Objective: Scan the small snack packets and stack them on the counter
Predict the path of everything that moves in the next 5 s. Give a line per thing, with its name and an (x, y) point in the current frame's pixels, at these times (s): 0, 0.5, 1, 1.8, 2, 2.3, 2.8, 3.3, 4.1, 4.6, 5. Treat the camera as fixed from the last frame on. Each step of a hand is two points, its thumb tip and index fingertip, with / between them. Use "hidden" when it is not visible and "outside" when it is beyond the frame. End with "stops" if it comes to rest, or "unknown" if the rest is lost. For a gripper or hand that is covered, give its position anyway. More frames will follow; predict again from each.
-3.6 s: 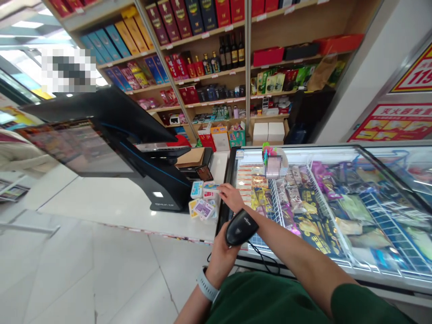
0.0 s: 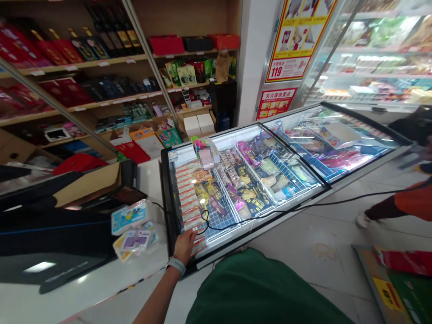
black handheld barcode scanner: hidden hidden (286, 159) (236, 196) (234, 194) (234, 193) (240, 193) (239, 193) (234, 195) (237, 196) (237, 199)
purple and white snack packet: (136, 241) (136, 241) (136, 241) (146, 238) (142, 237) (139, 238) (145, 233) (145, 236) (151, 229) (167, 221) (173, 211)
left hand: (195, 231)/(195, 239) (187, 253)/(187, 259) (193, 262)/(203, 241) (150, 245)/(136, 238) (146, 242)/(119, 240) (147, 239)/(121, 235) (155, 232)/(140, 227) (154, 233)/(141, 231) (145, 241)/(138, 238) (164, 230)/(159, 227) unknown

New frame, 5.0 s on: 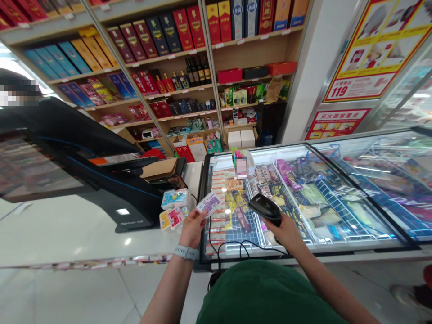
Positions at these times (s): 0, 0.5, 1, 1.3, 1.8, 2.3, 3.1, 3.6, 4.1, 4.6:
black handheld barcode scanner: (265, 209) (264, 210) (262, 212) (259, 213) (258, 213) (258, 212) (257, 212) (258, 211) (264, 210) (281, 215)
purple and white snack packet: (205, 203) (214, 194) (217, 191) (217, 192) (217, 191) (218, 191) (219, 191) (220, 191) (223, 201) (237, 201)
right hand: (265, 219)/(266, 218) (263, 221)/(264, 217) (261, 224)/(262, 219) (259, 224)/(260, 219) (260, 224)/(259, 217) (260, 224)/(259, 218) (259, 223)/(258, 217) (260, 222)/(259, 216) (265, 221)/(265, 215) (280, 225)/(282, 225)

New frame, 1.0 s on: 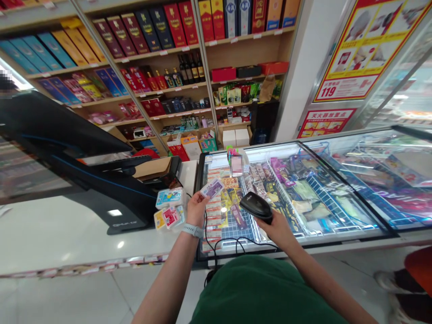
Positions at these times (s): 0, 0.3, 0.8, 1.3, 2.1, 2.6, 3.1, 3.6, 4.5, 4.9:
black handheld barcode scanner: (257, 207) (254, 208) (253, 208) (252, 207) (252, 208) (253, 206) (258, 206) (274, 209) (272, 212) (273, 213)
purple and white snack packet: (212, 189) (212, 189) (213, 189) (213, 189) (214, 189) (215, 188) (218, 199) (233, 199) (258, 198) (258, 198)
right hand: (256, 219)/(256, 215) (254, 219)/(255, 214) (254, 219)/(254, 213) (255, 219)/(254, 214) (254, 218)/(253, 213) (254, 217)/(253, 211) (259, 216)/(259, 210) (274, 219)/(276, 219) (272, 221)/(273, 220) (273, 222)/(275, 222)

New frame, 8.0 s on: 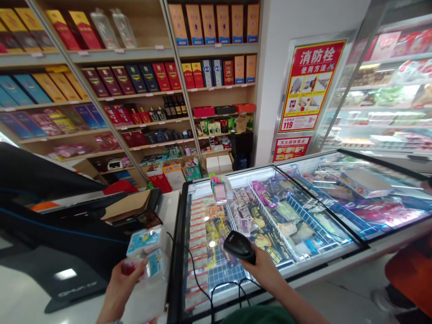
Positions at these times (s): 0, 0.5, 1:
red and white snack packet: (133, 265) (169, 249) (188, 235)
left hand: (148, 257)/(140, 260) (163, 247)/(169, 244) (182, 242)/(181, 240)

